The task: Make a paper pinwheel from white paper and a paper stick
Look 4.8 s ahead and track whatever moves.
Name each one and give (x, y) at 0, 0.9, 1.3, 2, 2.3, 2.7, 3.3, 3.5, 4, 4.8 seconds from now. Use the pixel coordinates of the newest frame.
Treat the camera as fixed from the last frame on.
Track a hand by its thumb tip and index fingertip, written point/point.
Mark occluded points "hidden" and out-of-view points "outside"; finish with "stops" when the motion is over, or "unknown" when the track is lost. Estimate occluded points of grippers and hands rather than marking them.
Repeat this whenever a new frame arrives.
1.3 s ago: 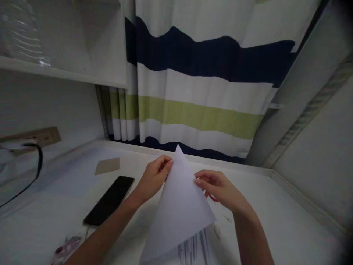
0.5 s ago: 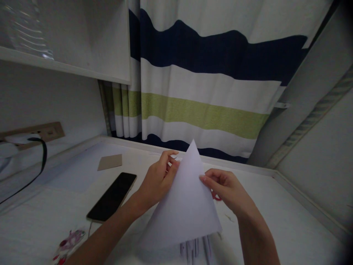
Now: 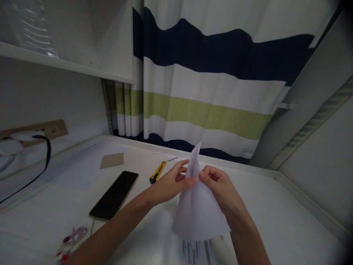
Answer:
white paper sheet: (199, 204) (191, 207) (185, 198) (201, 168) (197, 171) (196, 192) (183, 196) (191, 217) (195, 188) (193, 211)
left hand: (196, 179)/(193, 161) (172, 169)/(176, 167) (168, 164)/(173, 162) (182, 171)/(183, 162) (173, 173)/(178, 168) (167, 178)/(177, 177) (161, 176)/(168, 187) (174, 188)/(181, 202) (182, 164)/(181, 157) (193, 182)/(189, 185)
right hand: (198, 172)/(205, 183) (213, 175)/(221, 184) (215, 193)/(204, 182) (224, 173)/(219, 165) (223, 176)/(217, 162) (224, 179)/(220, 175) (225, 189)/(213, 182) (199, 207)/(189, 180) (198, 183)/(196, 181) (203, 193)/(204, 186)

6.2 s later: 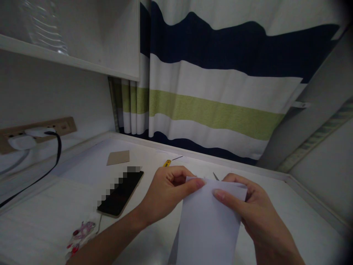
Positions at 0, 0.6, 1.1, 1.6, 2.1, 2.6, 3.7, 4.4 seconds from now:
white paper sheet: (210, 222) (202, 218) (195, 213) (193, 208) (183, 199) (177, 196) (168, 166) (177, 171)
left hand: (203, 182)/(198, 188) (196, 172)/(191, 178) (192, 167)/(187, 173) (183, 158)/(181, 165) (167, 144)/(165, 148) (158, 137)/(156, 142) (145, 131)/(143, 136) (150, 133)/(149, 138)
right hand: (214, 190)/(224, 197) (219, 174)/(222, 193) (213, 176)/(215, 196) (207, 179)/(201, 195) (197, 180)/(196, 200) (193, 178)/(194, 199) (193, 181)/(190, 187) (200, 178)/(197, 186)

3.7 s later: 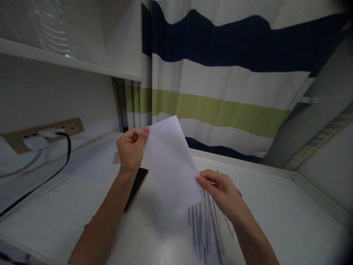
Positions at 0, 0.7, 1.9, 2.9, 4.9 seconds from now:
white paper sheet: (172, 163) (180, 169) (210, 209) (211, 207) (167, 145)
left hand: (149, 130)/(147, 135) (154, 131)/(153, 136) (194, 160)/(189, 168) (210, 192)/(207, 207) (159, 136)/(160, 137)
right hand: (197, 177)/(194, 183) (203, 174)/(200, 183) (224, 168)/(232, 197) (241, 159)/(244, 185) (226, 183)/(227, 180)

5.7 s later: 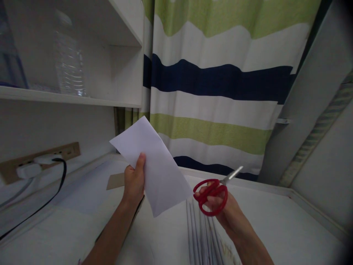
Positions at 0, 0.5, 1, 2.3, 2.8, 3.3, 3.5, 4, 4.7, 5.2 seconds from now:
white paper sheet: (153, 163) (142, 164) (143, 163) (178, 188) (184, 191) (184, 195) (185, 195) stops
red-handled scissors: (217, 189) (207, 196) (195, 204) (203, 193) (209, 196) (209, 196) (210, 196) (212, 195) stops
left hand: (144, 153)/(148, 156) (134, 152)/(142, 156) (135, 151)/(142, 154) (169, 173)/(169, 184) (143, 202)/(146, 197) (129, 200)/(135, 201) (124, 206)/(132, 205) (116, 217)/(124, 220) (92, 251)/(110, 241) (98, 244)/(109, 243)

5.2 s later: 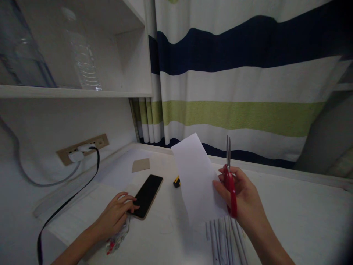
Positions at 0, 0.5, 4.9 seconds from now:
white paper sheet: (197, 179) (199, 179) (207, 171)
red-handled scissors: (229, 178) (232, 178) (241, 184)
left hand: (127, 211)/(136, 212) (150, 194)/(157, 188) unknown
right hand: (212, 181)/(220, 172) (214, 181)/(221, 172) (227, 181)/(232, 175)

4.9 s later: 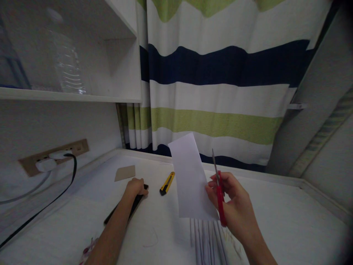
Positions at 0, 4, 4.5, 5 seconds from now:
white paper sheet: (190, 177) (134, 154) (136, 148) (174, 167)
red-handled scissors: (219, 188) hidden (227, 185) (235, 196)

